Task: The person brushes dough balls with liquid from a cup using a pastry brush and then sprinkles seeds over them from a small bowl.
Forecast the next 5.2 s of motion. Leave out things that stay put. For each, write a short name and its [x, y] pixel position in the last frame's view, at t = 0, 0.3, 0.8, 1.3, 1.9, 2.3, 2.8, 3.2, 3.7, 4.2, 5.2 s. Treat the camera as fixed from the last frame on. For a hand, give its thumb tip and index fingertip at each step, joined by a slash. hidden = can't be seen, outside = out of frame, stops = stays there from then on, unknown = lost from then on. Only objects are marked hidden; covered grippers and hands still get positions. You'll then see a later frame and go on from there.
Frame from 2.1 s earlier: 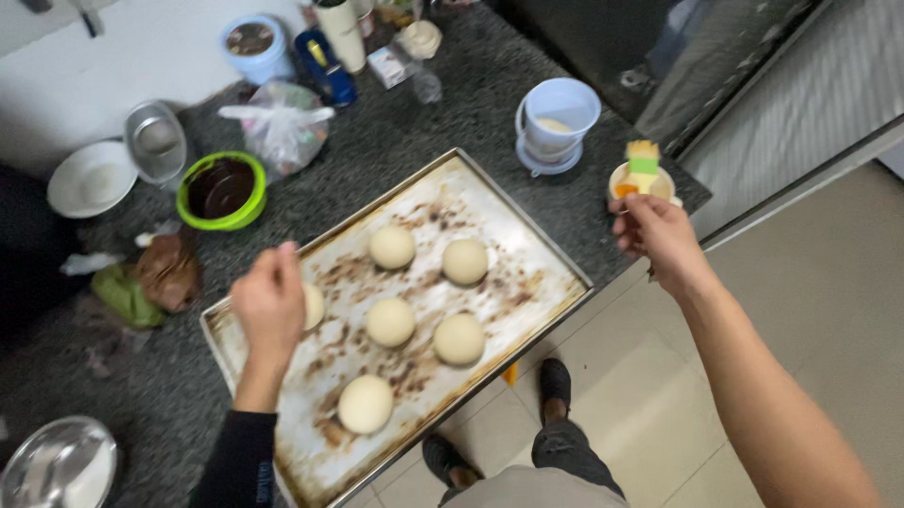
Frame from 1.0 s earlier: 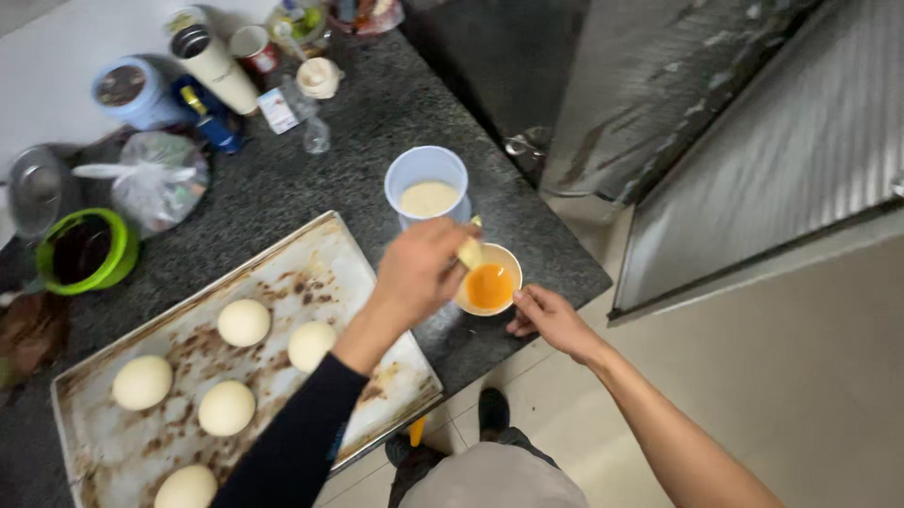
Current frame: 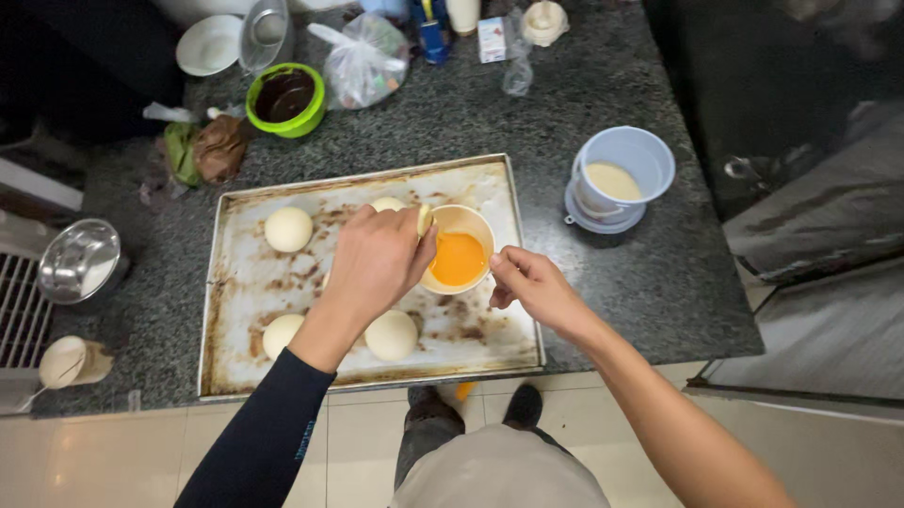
cream cup of egg wash: [456, 250] [388, 239] [328, 210] [335, 210] [324, 198] [322, 204] [322, 214] [329, 215] [341, 220] stops
yellow and green pastry brush: [425, 224] [346, 227] [135, 154] [177, 190] [236, 249] [229, 270] [161, 240] [158, 207] [223, 215] [259, 253] [244, 297]
left hand: [434, 235]/[421, 230] [354, 246]/[343, 217] [165, 153]/[169, 166] [198, 188]/[198, 196] [243, 252]/[240, 246] [240, 295]/[240, 270] [195, 248]/[198, 243] [190, 218]/[191, 211] [227, 223]/[235, 211] [261, 257]/[265, 255] [246, 308]/[245, 305]
right hand: [495, 260]/[496, 284] [424, 249]/[429, 274] [367, 229]/[364, 248] [371, 226]/[367, 248] [359, 214]/[355, 235] [357, 219]/[354, 240] [358, 228]/[355, 248] [366, 232]/[363, 254] [377, 238]/[374, 260] stops

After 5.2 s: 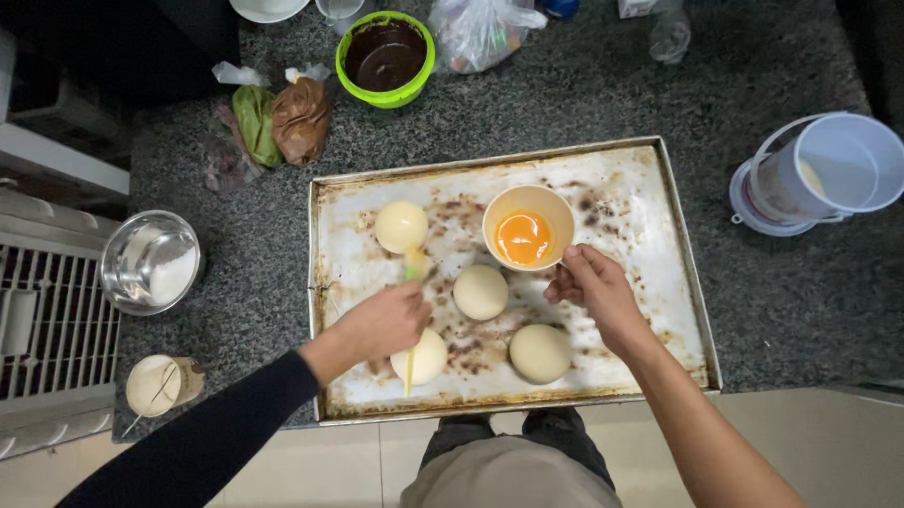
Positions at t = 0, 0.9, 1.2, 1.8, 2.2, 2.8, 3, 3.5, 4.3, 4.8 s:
cream cup of egg wash: [528, 229] [482, 230] [495, 233] [532, 239] [561, 237] [586, 228] [588, 219] [649, 189] stops
yellow and green pastry brush: [412, 313] [411, 302] [403, 293] [433, 268] [561, 199] [596, 201] [608, 204] [506, 138] [514, 206] [549, 269]
left hand: [407, 322]/[403, 318] [402, 308]/[409, 299] [395, 310]/[402, 299] [430, 269]/[437, 257] [584, 204]/[570, 208] [601, 212]/[588, 200] [607, 209]/[605, 186] [522, 132]/[510, 145] [524, 212]/[513, 222] [535, 291]/[554, 269]
right hand: [572, 248]/[561, 270] [527, 247]/[520, 270] [536, 251]/[529, 273] [577, 259]/[573, 283] [606, 251]/[602, 275] [632, 239]/[624, 267] [634, 234]/[622, 257] [694, 213]/[681, 236] stops

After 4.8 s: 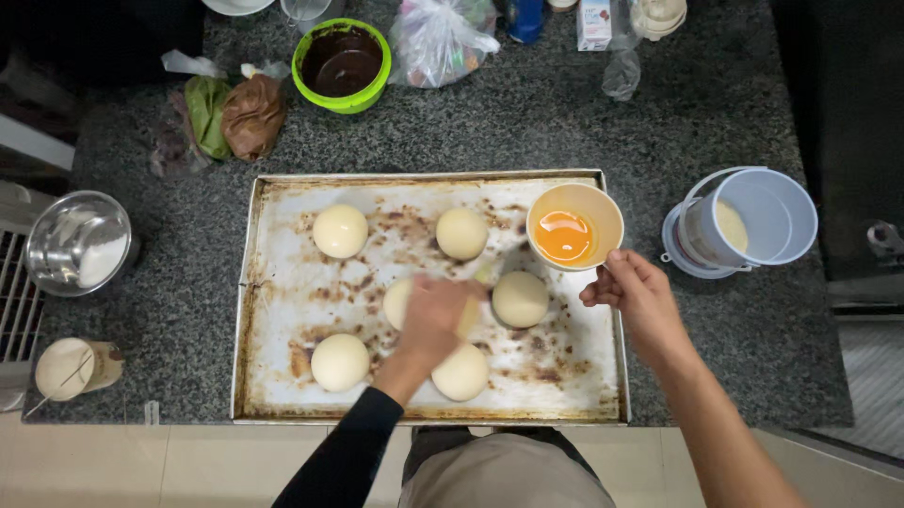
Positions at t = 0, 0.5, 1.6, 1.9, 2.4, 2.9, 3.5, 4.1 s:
cream cup of egg wash: [575, 227] [578, 224] [613, 238] [611, 243] [609, 254] [603, 262] [584, 252] [556, 239]
yellow and green pastry brush: [473, 299] [398, 251] [498, 310] [496, 262] [494, 300] [469, 310] [466, 318] [404, 257]
left hand: [457, 320]/[478, 300] [417, 260]/[416, 252] [482, 307]/[492, 300] [486, 265]/[490, 260] [486, 305]/[485, 299] [461, 319]/[457, 313] [455, 320]/[452, 314] [414, 278]/[414, 259]
right hand: [614, 253]/[603, 276] [617, 249]/[608, 272] [652, 267]/[638, 286] [648, 275]/[634, 294] [645, 287]/[630, 308] [639, 295]/[623, 316] [618, 289]/[603, 305] [590, 272]/[578, 288]

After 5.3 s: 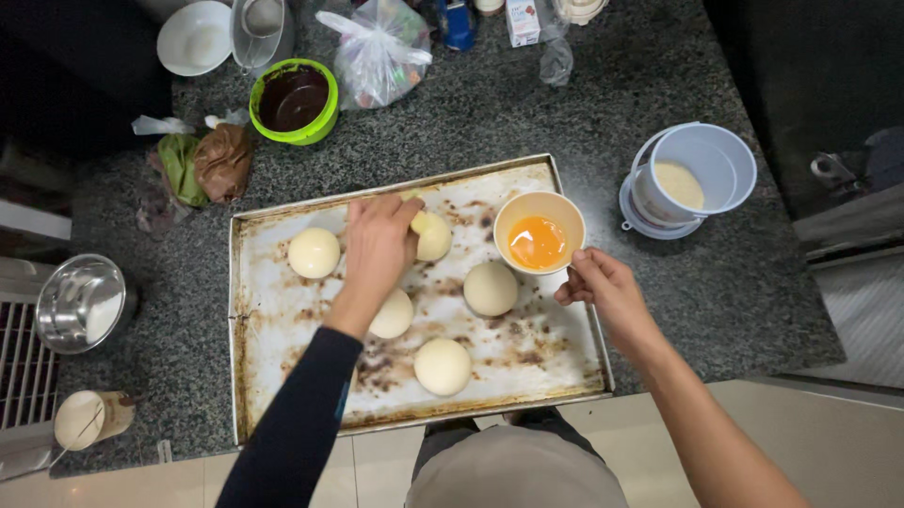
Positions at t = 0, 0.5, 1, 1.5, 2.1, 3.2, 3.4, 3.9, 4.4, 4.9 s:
cream cup of egg wash: [538, 233] [539, 238] [522, 252] [506, 268] [575, 269] [597, 238] [601, 242] [598, 245] [602, 248] [617, 248]
yellow and green pastry brush: [418, 216] [440, 202] [503, 220] [491, 268] [412, 213] [558, 333] [430, 310] [528, 341] [534, 348] [538, 332]
left hand: [410, 230]/[419, 210] [465, 207]/[462, 206] [522, 229]/[500, 239] [489, 286]/[485, 255] [431, 209]/[428, 212] [549, 343]/[556, 324] [463, 307]/[460, 301] [526, 352]/[533, 341] [529, 379]/[539, 347] [533, 346]/[543, 326]
right hand: [579, 254]/[573, 275] [582, 256]/[576, 278] [567, 268]/[565, 294] [548, 285]/[547, 311] [615, 298]/[603, 316] [643, 251]/[640, 277] [648, 256]/[645, 282] [645, 257]/[642, 279] [648, 256]/[648, 281] [663, 259]/[660, 283]

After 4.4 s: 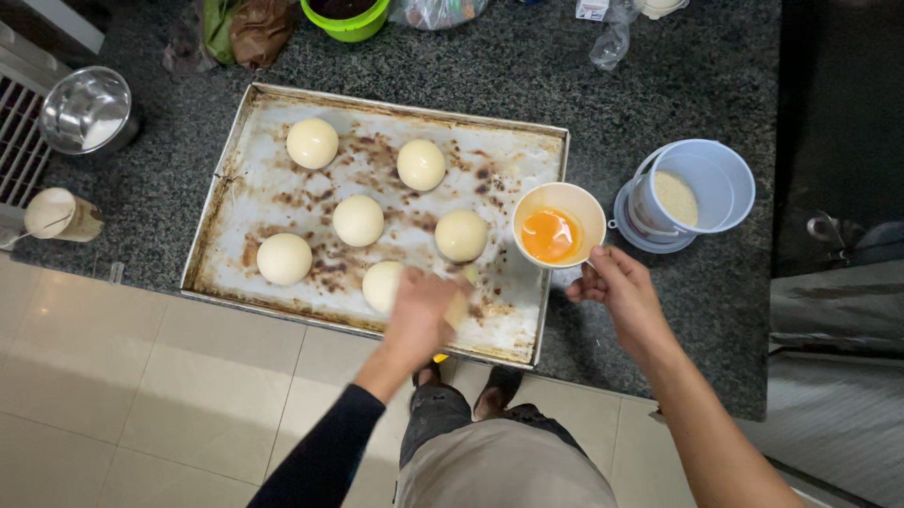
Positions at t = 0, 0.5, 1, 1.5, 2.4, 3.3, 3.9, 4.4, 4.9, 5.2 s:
cream cup of egg wash: [558, 226] [572, 231] [585, 237] [592, 240] [591, 237] [546, 233] [555, 242] [577, 266] [610, 296] [621, 293]
yellow and green pastry brush: [460, 294] [466, 277] [483, 252] [508, 257] [499, 282] [423, 286] [472, 314] [451, 290] [513, 272] [617, 252]
left hand: [445, 318]/[464, 294] [456, 287]/[472, 273] [466, 262]/[482, 247] [490, 260]/[497, 253] [486, 293]/[483, 287] [433, 298]/[436, 279] [467, 320]/[478, 307] [450, 288]/[457, 280] [527, 278]/[533, 264] [641, 265]/[633, 261]
right hand: [596, 248]/[588, 271] [608, 255]/[598, 277] [620, 264]/[608, 284] [625, 267]/[611, 286] [624, 266]/[610, 287] [586, 255]/[580, 277] [593, 262]/[587, 282] [615, 284]/[604, 303] [645, 318]/[629, 333] [655, 321]/[638, 335]

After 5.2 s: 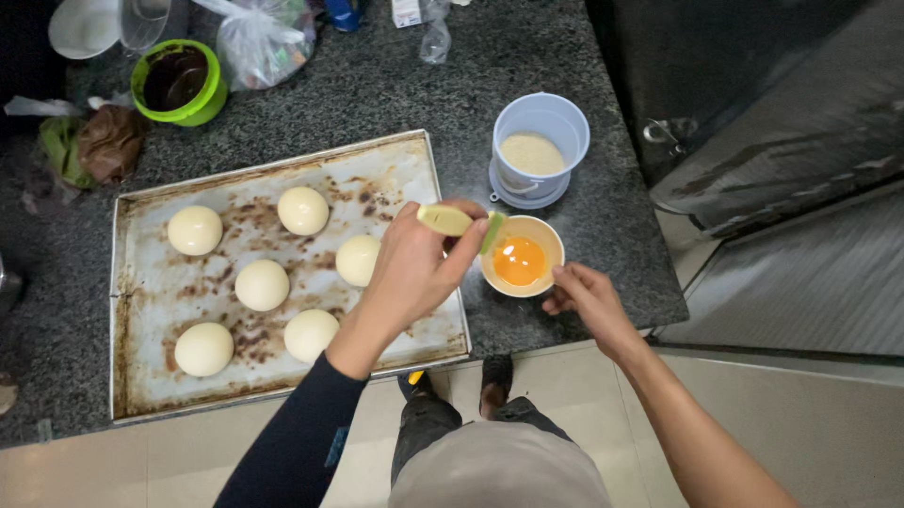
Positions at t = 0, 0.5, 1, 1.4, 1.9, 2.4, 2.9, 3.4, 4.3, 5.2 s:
cream cup of egg wash: [523, 257] [443, 248] [326, 251] [303, 238] [319, 249] [312, 246] [304, 256] [306, 262] [343, 271] [355, 281]
yellow and green pastry brush: [460, 223] [407, 219] [255, 261] [113, 237] [172, 244] [234, 317] [189, 342] [145, 332] [220, 300] [261, 337]
left hand: [482, 226]/[480, 225] [418, 223]/[401, 228] [260, 268]/[240, 245] [127, 229]/[137, 234] [176, 236]/[186, 248] [226, 323]/[229, 311] [188, 347]/[189, 341] [157, 329]/[152, 325] [208, 312]/[219, 297] [245, 344]/[246, 340]
right hand: [559, 269]/[552, 288] [480, 255]/[484, 279] [361, 254]/[374, 278] [337, 250]/[340, 271] [347, 265]/[345, 285] [342, 264]/[338, 284] [334, 271]/[332, 291] [335, 279]/[335, 300] [374, 292]/[373, 314] [387, 304]/[383, 324]

